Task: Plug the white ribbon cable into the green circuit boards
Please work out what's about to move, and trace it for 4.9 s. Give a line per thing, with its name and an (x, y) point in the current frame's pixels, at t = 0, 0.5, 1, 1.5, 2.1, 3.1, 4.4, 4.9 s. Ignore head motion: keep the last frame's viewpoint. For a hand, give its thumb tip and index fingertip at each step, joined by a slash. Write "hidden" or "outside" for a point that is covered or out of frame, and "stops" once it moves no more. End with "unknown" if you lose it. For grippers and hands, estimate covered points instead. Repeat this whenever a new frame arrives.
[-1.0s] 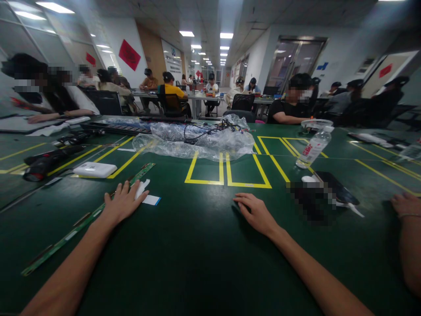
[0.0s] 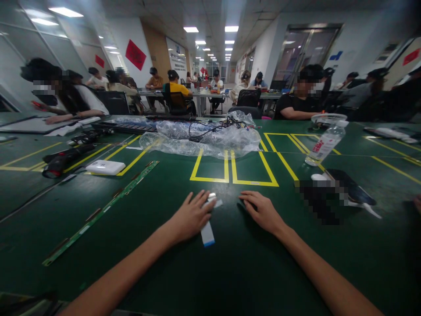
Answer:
long green circuit board: (111, 205) (111, 205) (186, 190) (214, 191) stops
white ribbon cable with blue tip: (207, 222) (221, 237) (221, 237) (220, 236) (216, 224) stops
left hand: (207, 214)/(214, 198) (170, 184)/(162, 175) (208, 200)/(205, 186) (227, 219)/(234, 209) (224, 212)/(232, 201) (222, 211)/(230, 200) stops
right hand: (245, 202)/(237, 198) (245, 202)/(238, 198) (246, 200)/(238, 194) (244, 205)/(236, 199) (244, 212)/(235, 202) stops

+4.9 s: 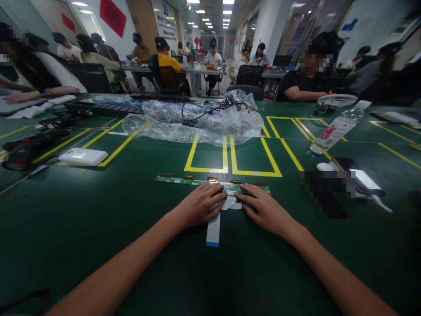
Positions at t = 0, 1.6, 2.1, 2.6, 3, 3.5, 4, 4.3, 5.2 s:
long green circuit board: (212, 184) (87, 199) (87, 199) (87, 199) (93, 197) (204, 192) stops
white ribbon cable with blue tip: (214, 219) (142, 190) (161, 193) (213, 225) (213, 225) (213, 225) (213, 227) (211, 224) (211, 222)
left hand: (221, 207)/(229, 195) (146, 184)/(141, 176) (166, 182)/(164, 173) (205, 193)/(210, 181) (142, 176)/(127, 174) (219, 206)/(219, 188) (219, 214)/(225, 199) (220, 214)/(224, 199) (215, 206)/(222, 196)

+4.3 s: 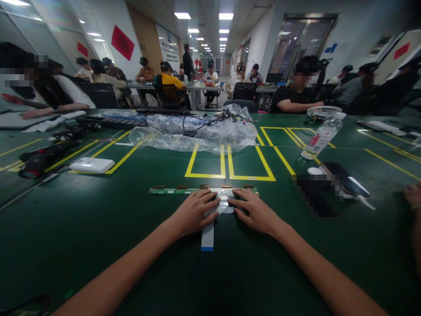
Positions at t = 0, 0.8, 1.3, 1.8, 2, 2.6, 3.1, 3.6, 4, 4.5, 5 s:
long green circuit board: (203, 191) (203, 191) (140, 207) (75, 215) (80, 211) (80, 211) (121, 201) (203, 193) stops
white ribbon cable with blue tip: (209, 224) (210, 222) (179, 201) (129, 196) (131, 198) (211, 240) (211, 240) (211, 240) (211, 238) (213, 232) (211, 227)
left hand: (218, 213)/(222, 200) (213, 207)/(219, 198) (176, 192)/(175, 182) (123, 192)/(116, 185) (128, 192)/(124, 183) (196, 204)/(203, 189) (160, 192)/(152, 186) (219, 212)/(222, 198) (218, 216)/(224, 206) (216, 215)/(222, 208) (215, 214)/(222, 202)
right hand: (236, 210)/(226, 200) (236, 210)/(225, 198) (241, 204)/(231, 192) (239, 205)/(231, 196) (239, 204)/(231, 196) (240, 202)/(232, 196) (240, 202)/(233, 196) (239, 208)/(230, 196) (240, 212)/(228, 203) (239, 214)/(227, 206) (237, 213)/(227, 203)

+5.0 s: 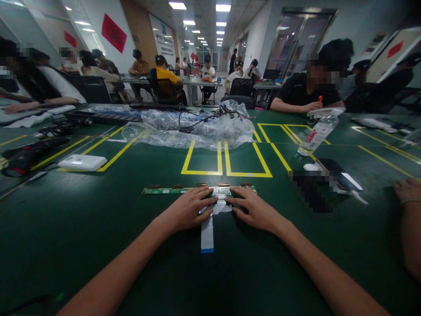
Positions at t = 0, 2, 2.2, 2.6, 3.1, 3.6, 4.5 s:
long green circuit board: (199, 190) (80, 202) (80, 202) (80, 202) (125, 192) (199, 185) (200, 185)
white ribbon cable with blue tip: (208, 224) hidden (156, 193) (211, 227) (210, 227) (210, 227) (203, 217)
right hand: (234, 210)/(224, 199) (237, 204)/(235, 203) (237, 202)/(235, 201) (240, 200)/(237, 199) (240, 200)/(235, 198) (236, 204)/(229, 192) (232, 208)/(224, 195)

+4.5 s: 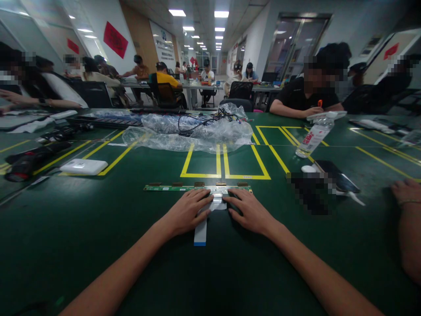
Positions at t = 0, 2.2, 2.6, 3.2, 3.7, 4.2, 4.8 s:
long green circuit board: (198, 189) (109, 193) (109, 193) (109, 193) (158, 192) (196, 193) (196, 192)
white ribbon cable with blue tip: (202, 220) hidden (162, 190) (206, 226) stops
right hand: (230, 211)/(222, 198) (234, 204)/(228, 195) (235, 204)/(228, 196) (234, 203)/(227, 196) (235, 202)/(228, 194) (234, 207)/(225, 196) (233, 210)/(225, 201)

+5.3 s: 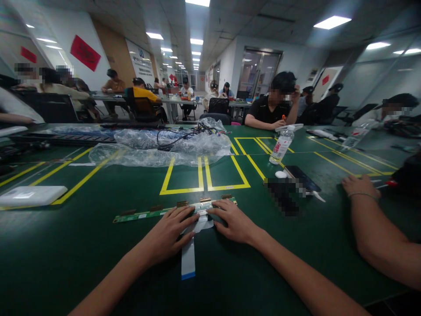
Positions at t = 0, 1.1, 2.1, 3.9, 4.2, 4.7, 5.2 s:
long green circuit board: (176, 211) (176, 211) (161, 214) (72, 235) (170, 211) (179, 212) (179, 213)
left hand: (192, 233)/(200, 215) (193, 232)/(199, 218) (186, 221)/(194, 206) (131, 204)/(118, 204) (189, 226)/(191, 209) (189, 233)/(199, 222) (194, 239)/(204, 220)
right hand: (215, 223)/(206, 212) (216, 222)/(207, 215) (215, 223)/(206, 214) (218, 214)/(211, 210) (219, 212)/(211, 205) (219, 218)/(209, 211) (218, 224)/(208, 216)

